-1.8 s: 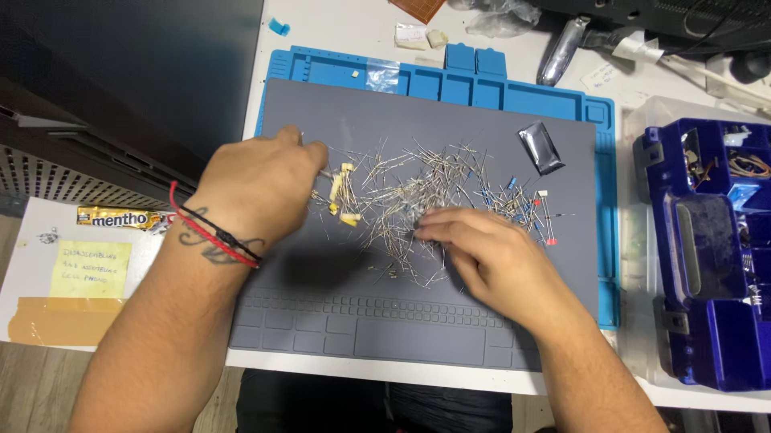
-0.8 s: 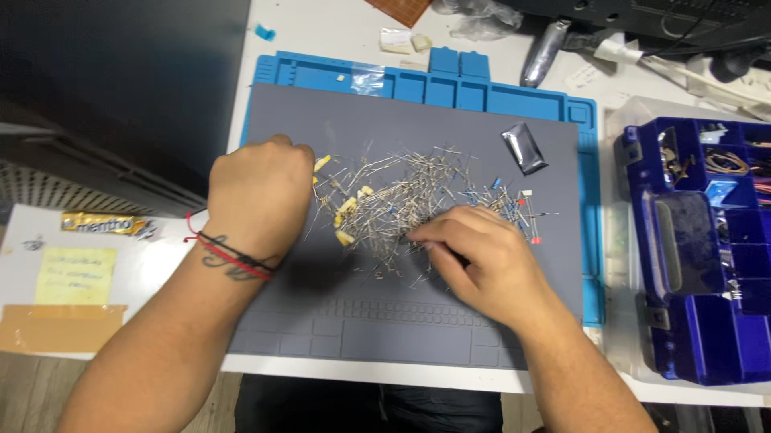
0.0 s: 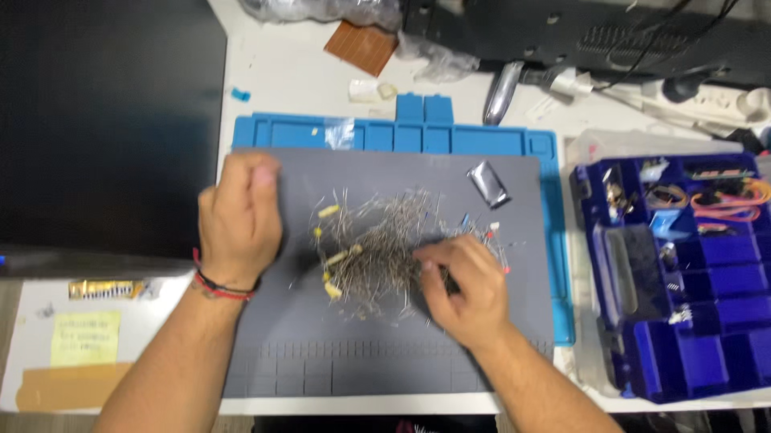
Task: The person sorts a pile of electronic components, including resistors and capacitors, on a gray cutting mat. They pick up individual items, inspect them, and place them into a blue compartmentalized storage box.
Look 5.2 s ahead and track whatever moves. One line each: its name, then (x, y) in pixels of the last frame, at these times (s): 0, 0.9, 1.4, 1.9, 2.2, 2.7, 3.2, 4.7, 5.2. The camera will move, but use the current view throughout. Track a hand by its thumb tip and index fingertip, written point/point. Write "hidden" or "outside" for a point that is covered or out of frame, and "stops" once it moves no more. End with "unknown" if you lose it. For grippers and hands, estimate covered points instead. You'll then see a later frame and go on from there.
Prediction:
single thin resistor: hidden (428, 245) (414, 254) (410, 276) (412, 277) (411, 277) (410, 275) (406, 271) (362, 212)
left hand: (264, 166)/(273, 165) (240, 246)/(250, 250) (365, 236)/(369, 216) (406, 283)/(409, 271) (406, 285)/(408, 276) (400, 279)/(400, 277) (396, 276)/(401, 276) (387, 273)/(393, 271) (350, 221)/(355, 218)
right hand: (422, 260)/(413, 258) (445, 244)/(431, 245) (425, 265)/(420, 251) (408, 277)/(416, 277) (415, 277)/(421, 278) (416, 276)/(422, 277) (414, 270)/(421, 269) (418, 270)/(419, 267) (461, 249)/(461, 248)

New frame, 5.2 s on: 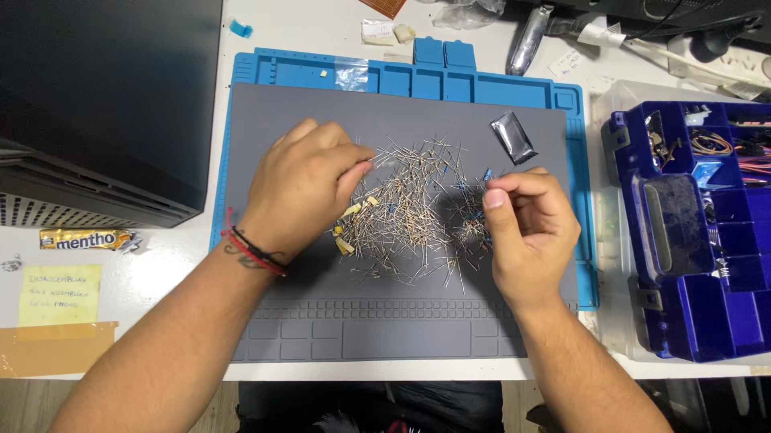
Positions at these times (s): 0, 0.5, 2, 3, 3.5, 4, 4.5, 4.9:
short yellow-taped resistor bundle: (351, 164) (347, 162) (457, 196) (451, 197) (436, 208) (436, 211) (436, 210) (433, 218)
left hand: (365, 165)/(370, 163) (358, 201)/(345, 211) (426, 252)/(437, 196) (418, 218)/(422, 187) (420, 212)/(427, 205) (424, 220)/(432, 214) (410, 199)/(425, 190) (416, 227)/(424, 244)
right hand: (494, 192)/(494, 191) (486, 193)/(488, 190) (464, 195)/(476, 189) (470, 195)/(482, 189) (444, 216)/(451, 196) (448, 215)/(442, 201) (429, 224)/(442, 198) (436, 221)/(447, 203)

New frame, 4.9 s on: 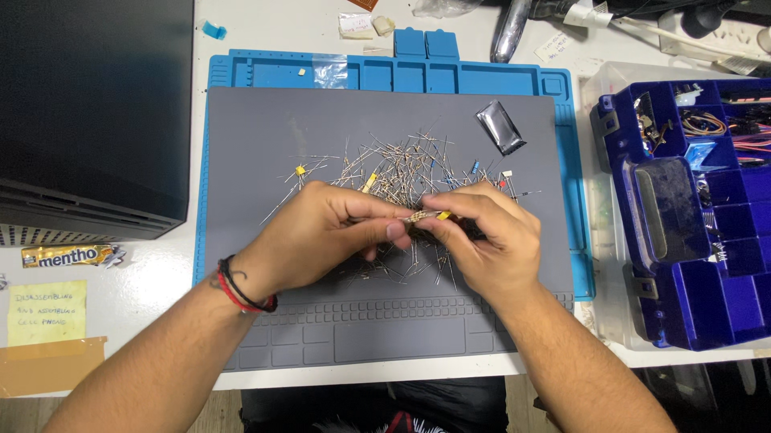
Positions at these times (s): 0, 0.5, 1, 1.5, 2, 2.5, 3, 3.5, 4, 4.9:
short yellow-taped resistor bundle: (417, 216) (417, 220) (410, 214) (407, 219) (409, 239) (436, 233) outside (766, 186) (766, 186) hidden
left hand: (400, 226)/(409, 243) (404, 229)/(399, 233) (401, 219)/(409, 215) (397, 222)/(400, 243) (400, 245)/(404, 272) (413, 235)/(424, 239) (385, 206)/(392, 192) (380, 192)/(384, 187) (359, 164)/(356, 168) (367, 202)/(381, 187)
right hand: (420, 219)/(430, 200) (423, 219)/(429, 189) (432, 212)/(440, 187) (419, 218)/(414, 198) (429, 223)/(424, 229) (419, 233)/(420, 223) outside outside (654, 246)/(643, 231) (401, 209)/(406, 205)

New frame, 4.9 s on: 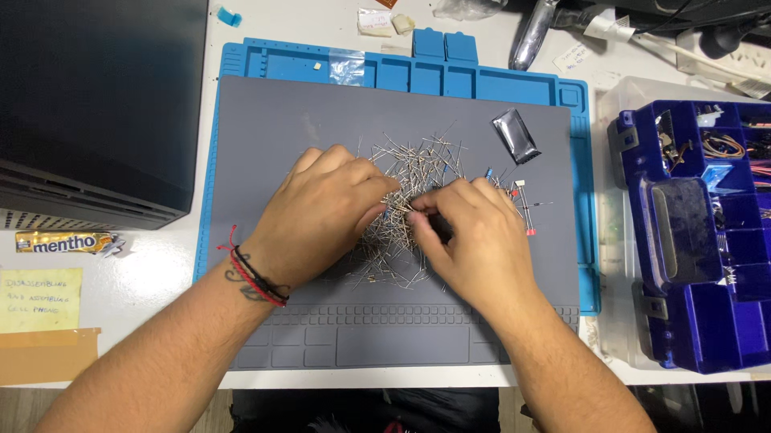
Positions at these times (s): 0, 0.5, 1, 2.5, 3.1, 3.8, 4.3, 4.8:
wide beige-taped resistor strip: (398, 207) (408, 196) (420, 187) (429, 199) (422, 204) (425, 203) (422, 201) (432, 204)
left hand: (379, 205)/(395, 191) (392, 203)/(403, 179) (394, 189)/(397, 186) (410, 217)/(414, 201) (401, 208)/(399, 236) (403, 204)/(403, 226) (396, 197)/(403, 199) (408, 207)/(411, 206)
right hand: (414, 215)/(419, 211) (430, 198)/(427, 205) (438, 197)/(439, 182) (445, 196)/(438, 181) (436, 197)/(434, 195) (440, 200)/(439, 196) (433, 203)/(433, 200) (438, 214)/(442, 185)

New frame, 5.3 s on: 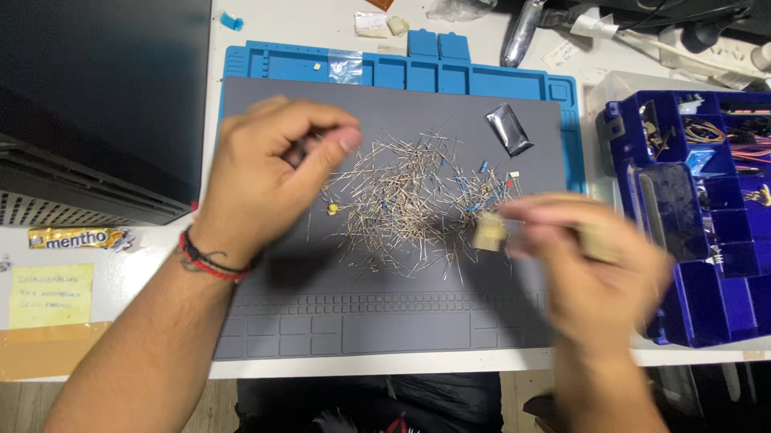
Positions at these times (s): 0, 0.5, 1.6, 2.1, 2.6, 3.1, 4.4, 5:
wide beige-taped resistor strip: (530, 236) outside hidden hidden hidden hidden hidden hidden
small resistor bundle with bright yellow tabs: (330, 202) (330, 202) (330, 202) (330, 202) (321, 188) (411, 198) (427, 194) (464, 177)
left hand: (355, 135)/(354, 132) (326, 118)/(320, 89) (318, 131)/(315, 117) (286, 170)/(323, 164) (322, 204)/(327, 206) (393, 206)/(398, 192) (408, 199)/(413, 188) (373, 156)/(389, 156)
right hand: (534, 221)/(530, 218) outside outside/(754, 187) (559, 272)/(530, 253) (439, 236)/(417, 240) (429, 231)/(428, 201) (444, 206)/(450, 193) (480, 185)/(485, 178)

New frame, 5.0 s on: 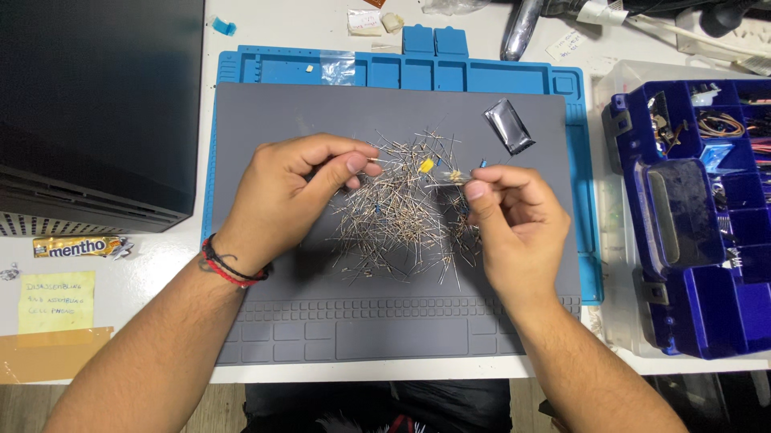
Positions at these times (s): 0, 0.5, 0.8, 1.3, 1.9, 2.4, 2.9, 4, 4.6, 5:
small resistor bundle with bright yellow tabs: (453, 177) (739, 186) outside outside outside outside hidden hidden hidden hidden
pile of loose resistors: (404, 207) (404, 207) (404, 207) (404, 207) (404, 207) (404, 207) (404, 207) (399, 187) (391, 179) (388, 166)
left hand: (358, 157)/(376, 156) (382, 185)/(382, 183) (387, 196)/(384, 195) (386, 198)/(388, 199) (377, 183)/(377, 182) (391, 201)/(389, 200) (363, 179)/(359, 182) (322, 207)/(356, 215) (301, 169)/(328, 146) (330, 208)/(319, 177)
right hand: (474, 184)/(479, 177) outside outside outside (705, 250)/(707, 197) (397, 204)/(403, 200) (435, 187)/(433, 187) (407, 215)/(408, 186) (360, 279)/(349, 257) (362, 245)/(362, 185)

